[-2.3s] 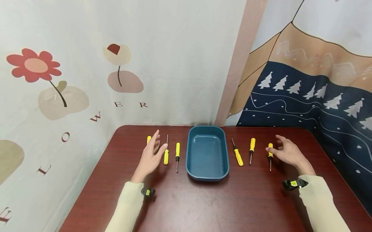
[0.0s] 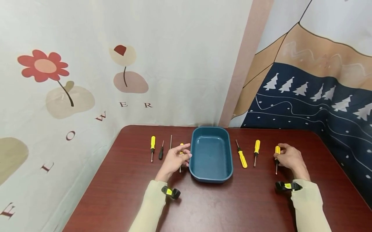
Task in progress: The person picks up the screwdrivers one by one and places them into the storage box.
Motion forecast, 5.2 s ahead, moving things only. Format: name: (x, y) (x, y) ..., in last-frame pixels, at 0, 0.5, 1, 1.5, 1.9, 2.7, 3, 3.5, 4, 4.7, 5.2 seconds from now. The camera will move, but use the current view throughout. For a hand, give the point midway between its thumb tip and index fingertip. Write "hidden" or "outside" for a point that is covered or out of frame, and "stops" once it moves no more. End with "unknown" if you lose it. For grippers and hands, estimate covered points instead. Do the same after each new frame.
yellow and black screwdriver: (277, 159) (277, 156) (274, 152) (269, 150) (266, 150) (253, 149) (248, 150) (240, 151) (235, 150) (226, 148) (219, 149)
right hand: (273, 151) (272, 147) (270, 142) (265, 140) (261, 139) (247, 139) (242, 141) (234, 142) (228, 140) (218, 138) (211, 139)

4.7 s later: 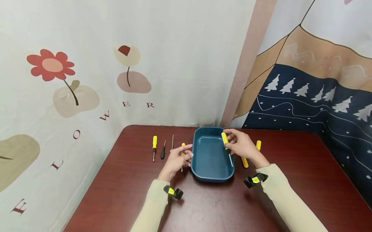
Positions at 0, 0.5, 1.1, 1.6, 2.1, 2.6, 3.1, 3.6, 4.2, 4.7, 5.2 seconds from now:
yellow and black screwdriver: (227, 148) (220, 148) (214, 148) (209, 149) (205, 149) (202, 149) (200, 150) stops
right hand: (219, 138) (212, 139) (206, 140) (201, 141) (197, 140) (195, 141) (195, 143) stops

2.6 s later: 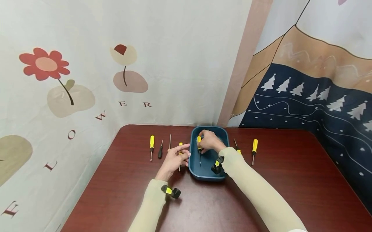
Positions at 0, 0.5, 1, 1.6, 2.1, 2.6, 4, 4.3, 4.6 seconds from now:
right hand: (193, 140) (193, 142) (191, 144) (191, 143) (191, 142) (193, 143) (214, 134) (228, 129) (237, 127)

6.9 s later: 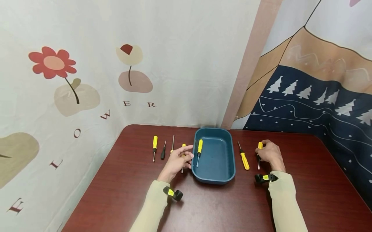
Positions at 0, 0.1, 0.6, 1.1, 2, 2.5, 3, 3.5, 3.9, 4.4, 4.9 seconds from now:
yellow and black flathead screwdriver: (259, 155) (259, 155) (258, 150) (255, 146) (245, 140) (238, 141) (227, 144) (221, 145) (219, 144) (212, 148) (208, 150)
right hand: (255, 146) (255, 146) (255, 141) (252, 137) (242, 131) (235, 131) (223, 135) (216, 135) (212, 135) (205, 139) (201, 141)

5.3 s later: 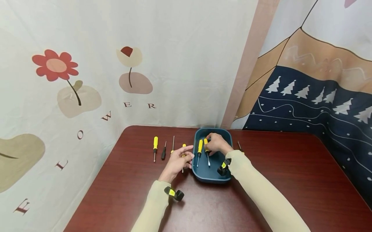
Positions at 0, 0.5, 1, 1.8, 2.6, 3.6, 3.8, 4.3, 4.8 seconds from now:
right hand: (200, 143) (199, 144) (199, 147) (199, 143) (198, 142) (214, 136) (219, 135) (231, 135) (236, 141)

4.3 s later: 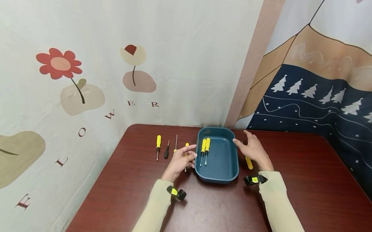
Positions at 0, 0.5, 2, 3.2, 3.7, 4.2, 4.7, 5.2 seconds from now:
yellow and black flathead screwdriver: (248, 160) (248, 160) (245, 156) (245, 148) (244, 142) (241, 138) (232, 139) (223, 143)
right hand: (236, 135) (240, 141) (239, 151) (241, 143) (240, 137) (238, 134) (230, 136) (221, 138)

